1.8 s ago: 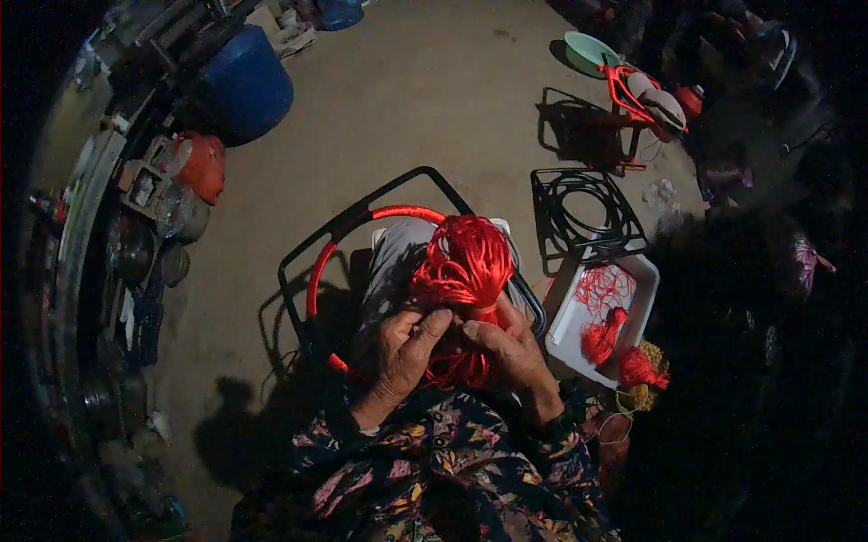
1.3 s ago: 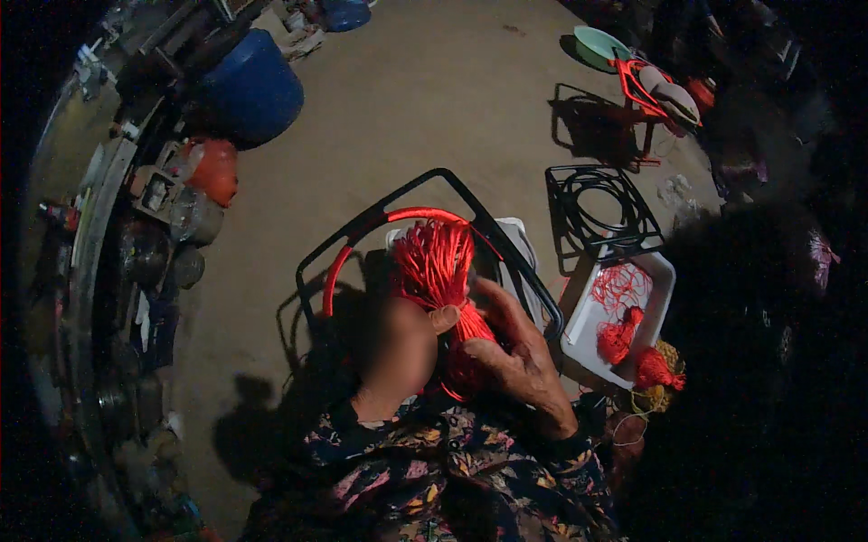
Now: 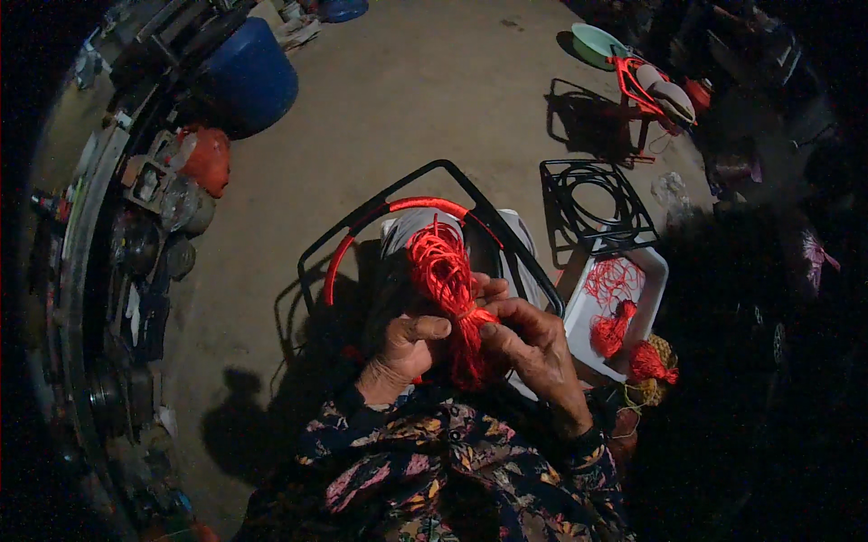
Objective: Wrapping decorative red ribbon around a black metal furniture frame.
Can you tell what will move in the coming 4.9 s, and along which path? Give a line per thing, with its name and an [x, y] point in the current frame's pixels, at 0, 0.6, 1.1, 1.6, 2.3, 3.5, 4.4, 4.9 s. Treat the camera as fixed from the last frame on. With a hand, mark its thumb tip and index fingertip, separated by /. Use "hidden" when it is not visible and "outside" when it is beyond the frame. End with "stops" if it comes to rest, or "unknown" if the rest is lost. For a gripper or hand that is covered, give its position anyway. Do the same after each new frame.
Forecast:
red ribbon bundle: [460, 306] [438, 279] [444, 282] [459, 287] [451, 292] [465, 295] [475, 281] [485, 295]
left hand: [445, 329]/[484, 277] [411, 278]/[434, 268] [434, 289]/[450, 278] [465, 313]/[477, 284] [482, 305]/[500, 315] [496, 335]/[516, 338] [487, 333]/[474, 309] [475, 342]/[467, 315]
right hand: [484, 328]/[480, 323] [555, 284]/[532, 279] [478, 323]/[481, 277] [460, 343]/[456, 317] [466, 341]/[449, 317] [483, 336]/[469, 315] [496, 317]/[501, 295] [494, 323]/[505, 314]

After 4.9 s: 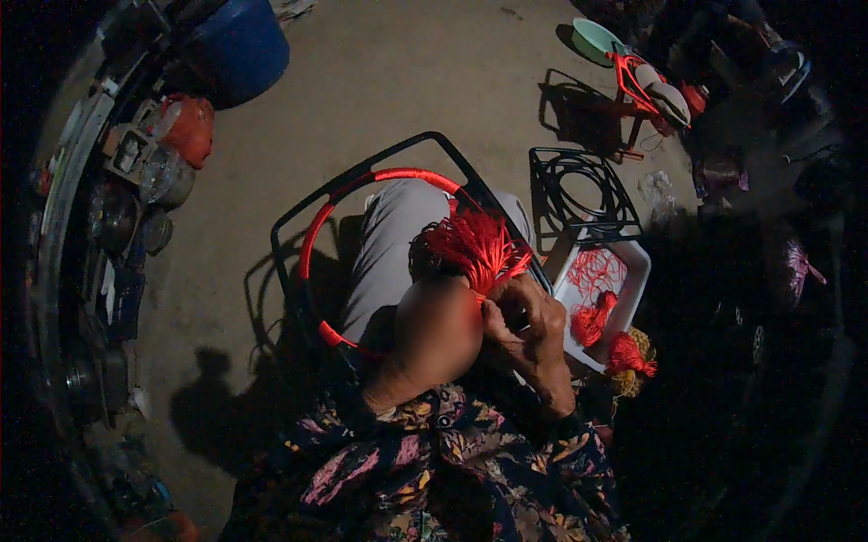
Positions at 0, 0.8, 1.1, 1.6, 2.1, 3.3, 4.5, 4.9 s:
red ribbon bundle: [479, 275] [486, 272] [492, 271] [506, 278] [506, 285] [500, 263] [487, 275] [489, 274]
left hand: [466, 324]/[459, 295] [477, 322]/[464, 309] [479, 316]/[473, 284] [476, 328]/[491, 284] [463, 332]/[498, 291] [475, 311]/[470, 278] [475, 302]/[467, 280] [472, 285]/[472, 276]
right hand: [486, 305]/[499, 296] [511, 275]/[524, 268] [519, 274]/[524, 271] [533, 291]/[538, 280] [517, 308]/[521, 301] [508, 274]/[522, 263] [499, 294]/[508, 285] [491, 303]/[501, 288]

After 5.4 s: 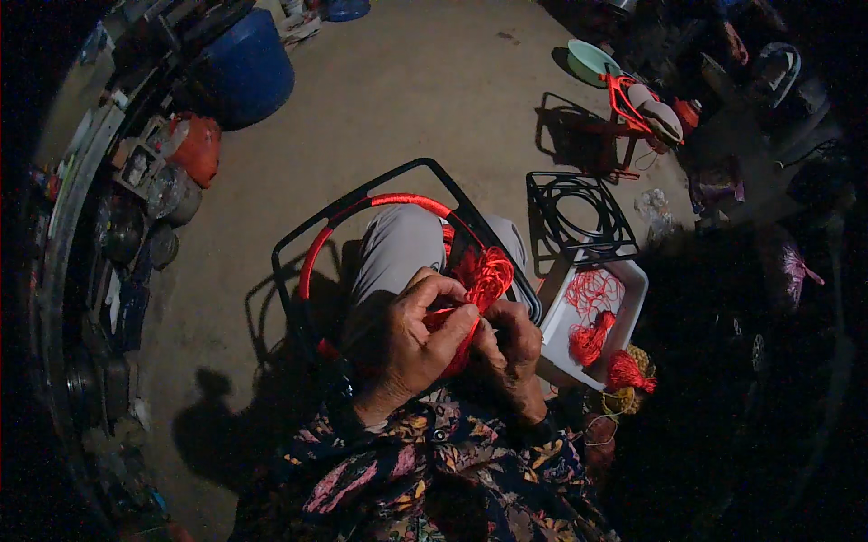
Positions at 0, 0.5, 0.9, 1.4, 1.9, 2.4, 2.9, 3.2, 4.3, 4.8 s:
red ribbon bundle: [479, 298] [470, 306] [474, 295] [466, 283] [444, 286] [454, 298] [458, 307] [454, 303] [466, 306] [482, 301]
left hand: [467, 305]/[462, 302] [456, 287]/[450, 285] [472, 340]/[453, 297] [444, 331]/[440, 285] [451, 314]/[452, 287] [437, 320]/[437, 342] [472, 329]/[481, 325] [464, 331]/[471, 316] [474, 342]/[473, 333] [478, 350]/[481, 320]
right hand: [480, 320]/[490, 308] [475, 320]/[487, 309] [485, 316]/[495, 305] [466, 321]/[472, 303] [486, 287]/[491, 276] [475, 296]/[478, 274] [496, 269]/[492, 259] [478, 319]/[485, 302] [496, 295]/[502, 287] [479, 313]/[472, 309]

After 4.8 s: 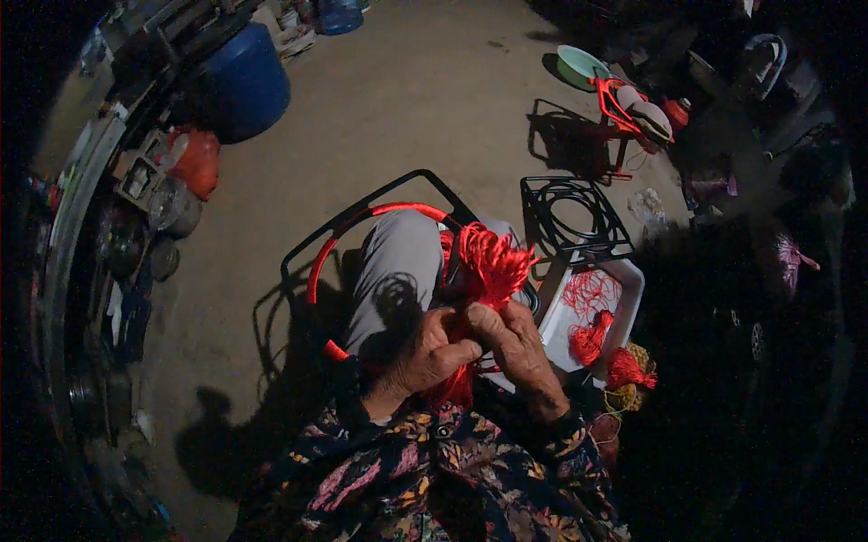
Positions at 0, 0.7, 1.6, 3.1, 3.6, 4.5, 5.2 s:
red ribbon bundle: [481, 298] [689, 373] [565, 337] [578, 361] [591, 362] [584, 357] [568, 361]
black metal frame with red-wrapped ring: [403, 286] [401, 289] [400, 289] [416, 292] [420, 298] [420, 299] [391, 288]
left hand: [479, 345]/[481, 316] [447, 317]/[445, 311] [451, 327]/[461, 310] [470, 356]/[472, 353] [475, 367]/[479, 365] [474, 378]/[471, 383] [468, 323]/[469, 322]
right hand: [478, 308]/[472, 306] [669, 357]/[662, 357] [539, 344]/[542, 342] [567, 380]/[569, 360] [591, 357]/[581, 356] [575, 358]/[576, 358] [551, 369]/[562, 341]

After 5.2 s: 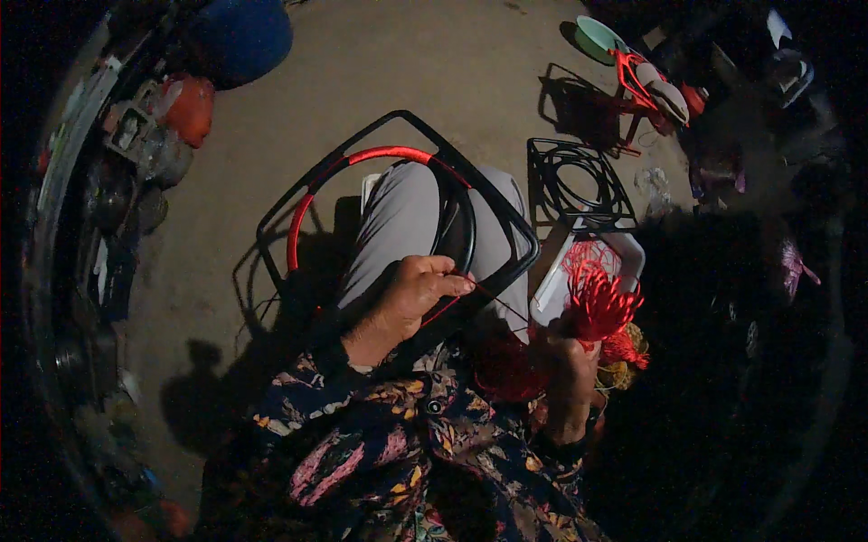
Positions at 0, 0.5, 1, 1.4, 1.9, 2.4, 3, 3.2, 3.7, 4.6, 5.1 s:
red ribbon bundle: [570, 332] [575, 335] [586, 333] [573, 332] [547, 295] [477, 206] [458, 207] [445, 212] [692, 336] [496, 265] [617, 351]
black metal frame with red-wrapped ring: [385, 237] [392, 238] [392, 237] [389, 240] [386, 200] [375, 202] [388, 213] [384, 217] [378, 223] [380, 224] [377, 233]
left hand: [468, 281]/[468, 281] [457, 275]/[464, 279] [459, 283]/[463, 291] [473, 292]/[468, 306] [489, 279]/[464, 281] [465, 279]/[454, 281] [464, 290]/[458, 285] [459, 287]/[452, 283] [464, 273]/[448, 283] [465, 287]/[442, 284] [464, 272]/[455, 286]
right hand: [552, 339]/[564, 310] [566, 341]/[572, 329] [583, 350]/[590, 334] [568, 338]/[572, 327] [553, 307]/[557, 278] [507, 236]/[507, 216] [479, 227]/[481, 198] [470, 217]/[472, 185] [688, 315]/[677, 304] [505, 295]/[505, 265] [613, 358]/[624, 335]

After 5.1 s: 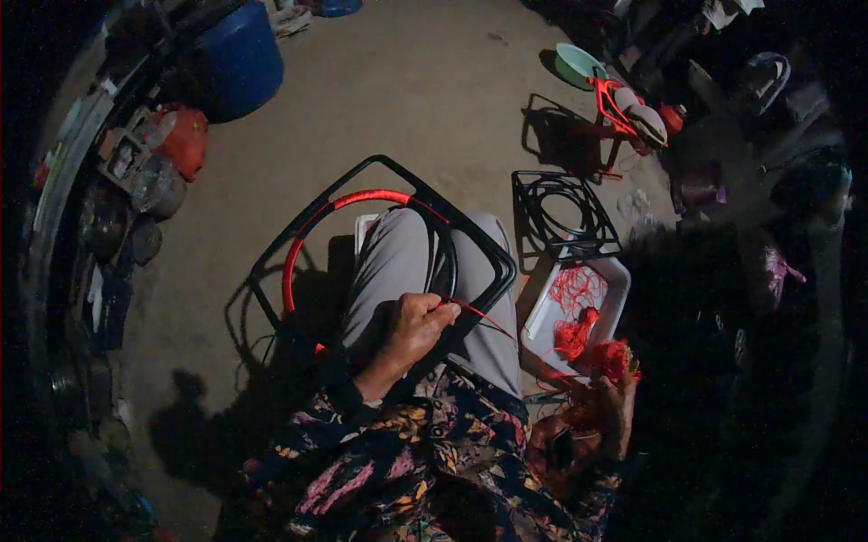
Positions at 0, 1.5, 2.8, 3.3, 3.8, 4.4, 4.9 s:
red ribbon bundle: [606, 369] [553, 338] [445, 266] [538, 286] [609, 378] [508, 340] [467, 321]
left hand: [456, 307]/[447, 320] [471, 320]/[451, 328] [450, 334]/[443, 334] [467, 324]/[459, 282] [462, 323]/[448, 337] [459, 322]/[454, 327] [441, 314]/[444, 304]
right hand: [603, 376]/[612, 353] [560, 331]/[571, 306] [459, 277]/[463, 250] [547, 266]/[539, 245] [644, 360]/[627, 353] [504, 355]/[519, 318] [475, 336]/[484, 316]

